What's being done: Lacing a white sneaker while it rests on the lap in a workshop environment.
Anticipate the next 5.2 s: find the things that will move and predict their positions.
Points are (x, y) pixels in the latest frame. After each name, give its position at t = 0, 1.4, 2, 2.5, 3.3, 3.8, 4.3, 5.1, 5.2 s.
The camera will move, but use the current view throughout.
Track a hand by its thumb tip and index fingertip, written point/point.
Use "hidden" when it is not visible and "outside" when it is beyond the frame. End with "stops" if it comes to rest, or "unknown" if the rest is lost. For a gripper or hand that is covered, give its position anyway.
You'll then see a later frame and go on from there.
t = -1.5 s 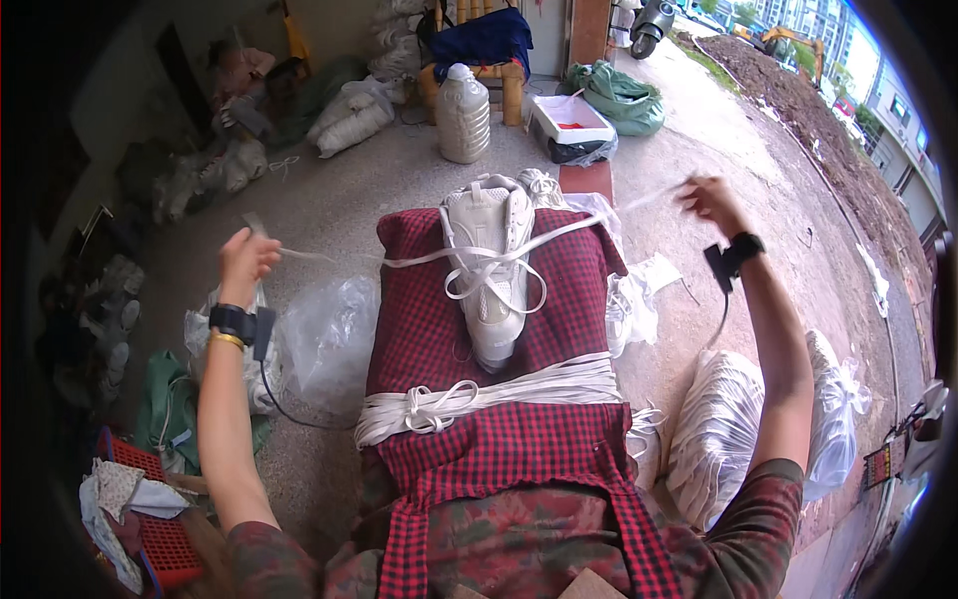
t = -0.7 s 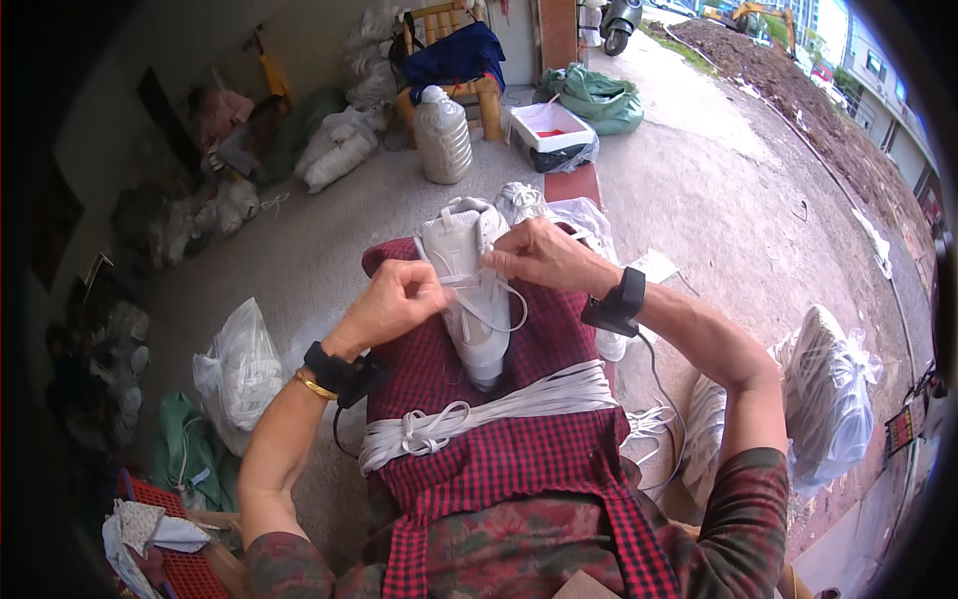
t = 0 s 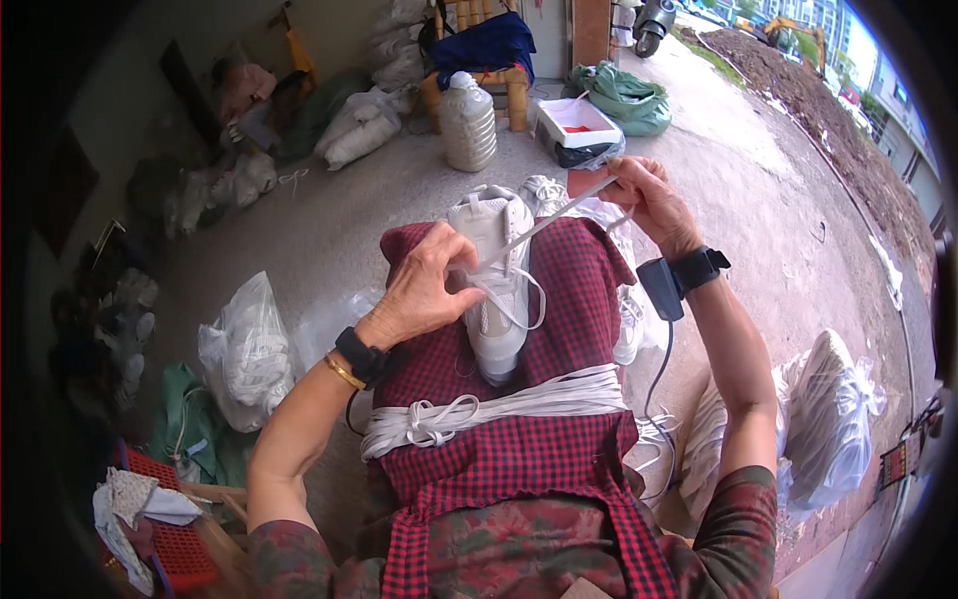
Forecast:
white shoelace: (506, 258) (459, 270) (476, 274) (469, 270) (490, 264) (540, 264) (426, 353) (484, 285) (485, 284)
left hand: (474, 292)/(460, 270) (318, 284)/(318, 292) (450, 288)/(446, 272) (430, 266)/(423, 281) (343, 271)/(349, 265) (146, 261)/(152, 248) (84, 395)/(76, 379) (441, 273)/(445, 269) (436, 275)/(440, 270)
right hand: (604, 161)/(606, 184) (539, 274)/(510, 247) (510, 273)/(503, 257) (514, 245)/(522, 245) (638, 208)/(637, 204) (862, 190)/(862, 187) (908, 208)/(908, 190) (531, 265)/(534, 255) (523, 265)/(528, 256)

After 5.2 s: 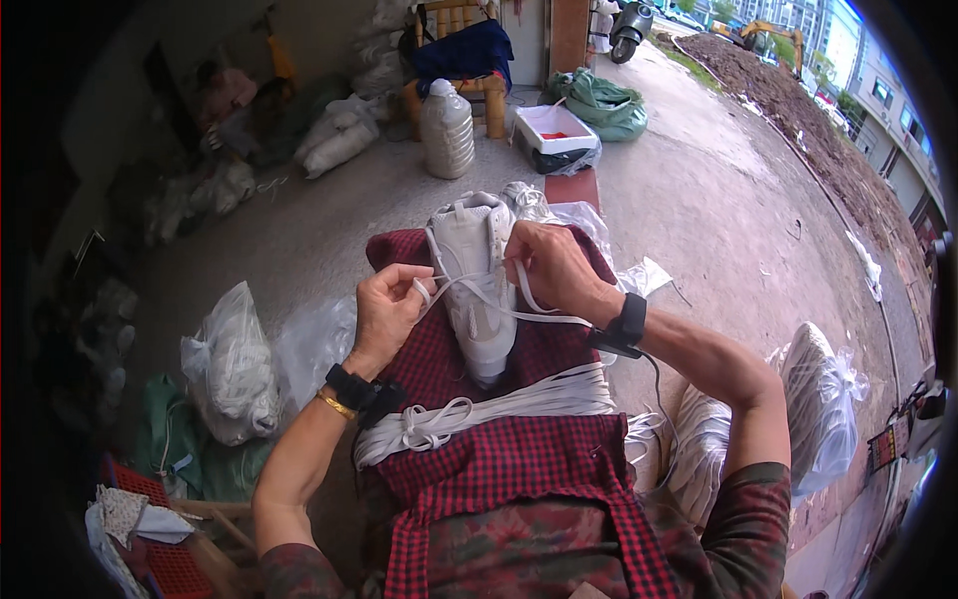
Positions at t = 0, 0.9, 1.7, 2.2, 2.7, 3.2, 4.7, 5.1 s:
left hand: (426, 279)/(431, 274) (433, 282)/(439, 277) (432, 283)/(439, 277) (441, 271)/(437, 268) (474, 249)/(464, 252) (434, 206)/(445, 225) (447, 298)/(435, 281) (441, 300)/(429, 283)
right hand: (513, 268)/(518, 260) (505, 259)/(508, 258) (501, 278)/(500, 263) (508, 251)/(504, 254) (477, 204)/(483, 223) (464, 196)/(466, 201) (576, 172)/(576, 182) (543, 274)/(530, 259)

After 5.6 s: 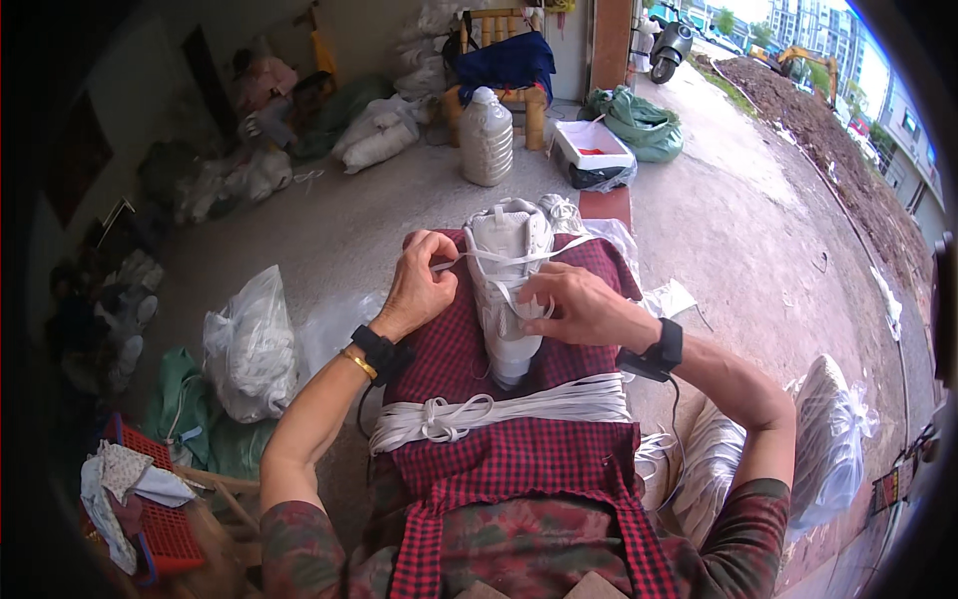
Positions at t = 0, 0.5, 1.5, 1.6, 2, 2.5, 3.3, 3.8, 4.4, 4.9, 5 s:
white shoelace: (512, 267) (507, 266) (481, 264) (494, 264) (498, 266) (495, 268) (510, 270) (515, 275) stops
left hand: (441, 271)/(448, 254) (456, 266)/(455, 252) (358, 263)/(356, 260) (390, 264)/(390, 253) (465, 270)/(467, 254) (451, 273)/(450, 270) (146, 278)/(150, 265) (134, 297)/(131, 279) (472, 262)/(478, 258) (466, 263)/(466, 256) (465, 266)/(466, 259)
right hand: (533, 324)/(533, 306) (560, 273)/(553, 261) (538, 261)/(527, 241) (530, 264)/(521, 247) (527, 264)/(530, 252) (543, 257)/(539, 245) (833, 178)/(825, 160) (764, 216)/(757, 204) (544, 256)/(551, 254) (548, 260)/(541, 251) (546, 264)/(543, 256)

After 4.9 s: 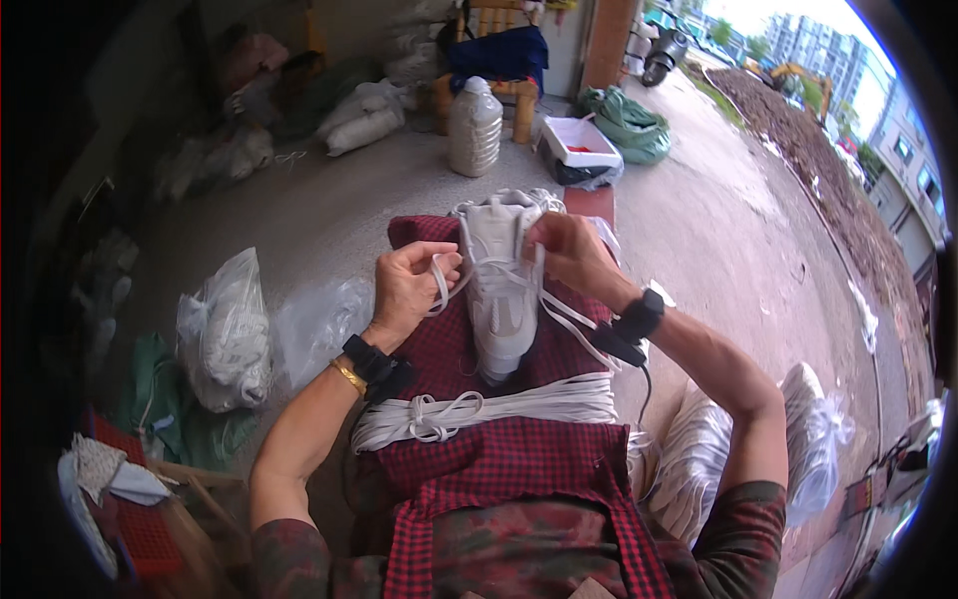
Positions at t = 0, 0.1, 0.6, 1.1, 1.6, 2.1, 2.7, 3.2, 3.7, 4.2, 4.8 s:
left hand: (455, 257)/(455, 249) (454, 259)/(453, 252) (464, 255)/(464, 249) (458, 265)/(459, 258) (461, 269)/(467, 252) (452, 275)/(461, 258) (448, 263)/(458, 260) (493, 181)/(496, 189) (502, 190)/(513, 196) (516, 239)/(515, 247) (476, 252)/(465, 251)
right hand: (538, 258)/(532, 248) (535, 262)/(533, 254) (532, 256)/(533, 252) (539, 257)/(534, 249) (549, 243)/(524, 227) (536, 242)/(509, 232) (500, 245)/(494, 236) (491, 261)/(487, 235) (515, 225)/(514, 250) (549, 197)/(542, 237) (492, 233)/(496, 210)

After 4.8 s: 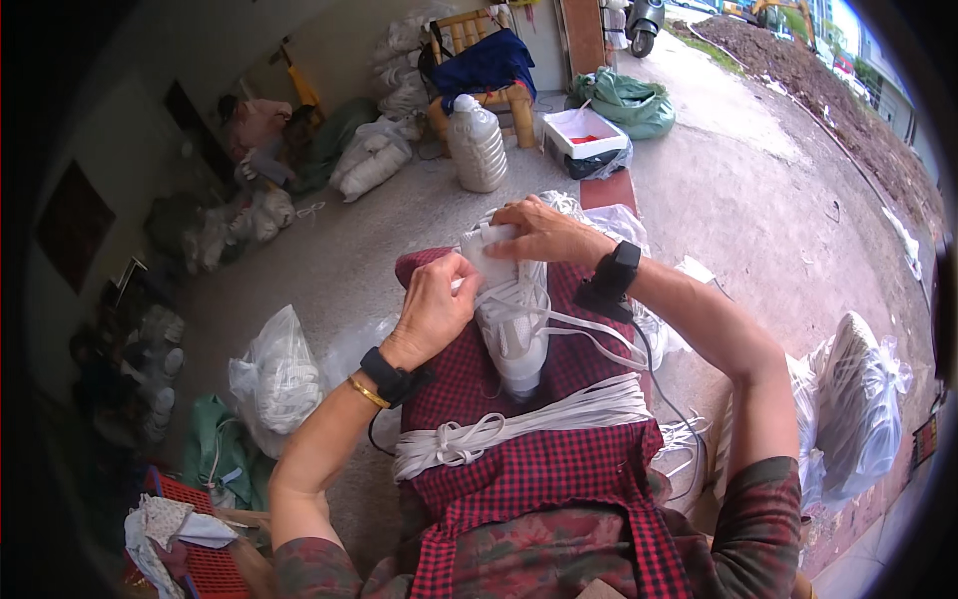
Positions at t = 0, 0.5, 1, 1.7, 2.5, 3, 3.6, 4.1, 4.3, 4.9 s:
white shoelace: (512, 307) (516, 308) (518, 314) (521, 309) (533, 318) (518, 306) (471, 301) (518, 298) (517, 301) (519, 308)
left hand: (478, 274)/(469, 275) (470, 274)/(461, 276) (479, 277)/(478, 274) (487, 264)/(469, 268) (504, 279)/(504, 277) (474, 274)/(474, 273) (380, 279)/(375, 278) (499, 258)/(501, 248) (507, 262)/(506, 251) (499, 310)/(504, 301)
right hand: (491, 251)/(495, 226) (483, 247)/(493, 230) (510, 241)/(502, 216) (508, 265)/(501, 251) (543, 269)/(524, 241) (541, 263)/(527, 254) (430, 280)/(419, 270) (546, 267)/(543, 268) (544, 275)/(539, 277) (522, 273)/(520, 270)

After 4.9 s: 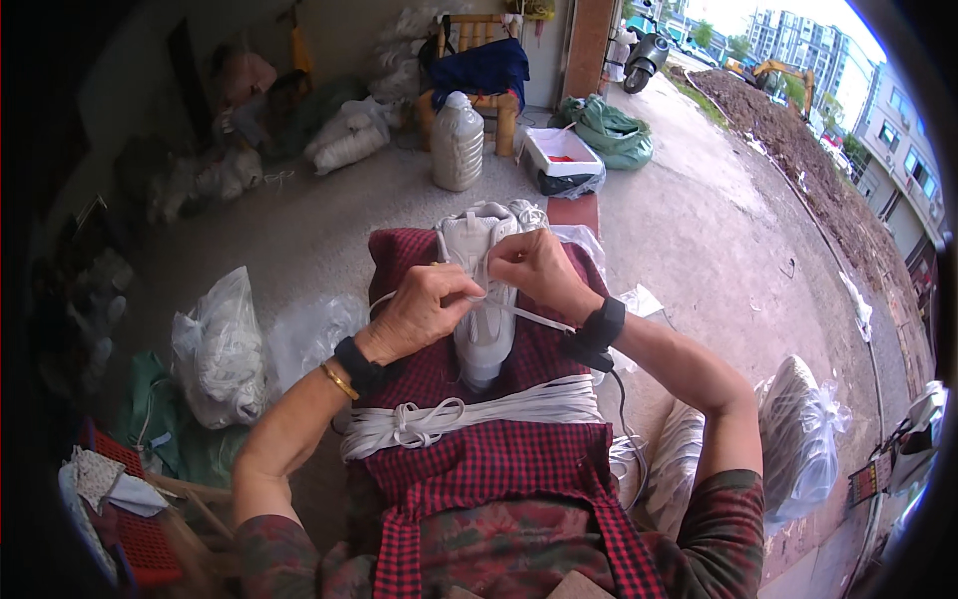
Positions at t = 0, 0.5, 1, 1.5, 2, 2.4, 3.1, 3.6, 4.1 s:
white shoelace: (491, 301) (489, 298) (485, 295) (491, 304) (489, 294) (461, 270) (477, 266) (458, 271) (454, 274)
left hand: (473, 299)/(479, 291) (464, 249)/(473, 213) (469, 255)/(457, 249) (529, 207)/(544, 199) (464, 261)/(460, 256) (299, 247)/(296, 248) (419, 301)/(424, 280) (405, 271)/(412, 258) (422, 272)/(421, 261)
right hand: (498, 269)/(496, 267) (504, 260)/(503, 256) (502, 258)/(504, 262) (492, 265)/(495, 258) (489, 267)/(496, 264) (514, 223)/(512, 239) (574, 263)/(568, 251) (507, 292)/(500, 285) (504, 267)/(501, 257)

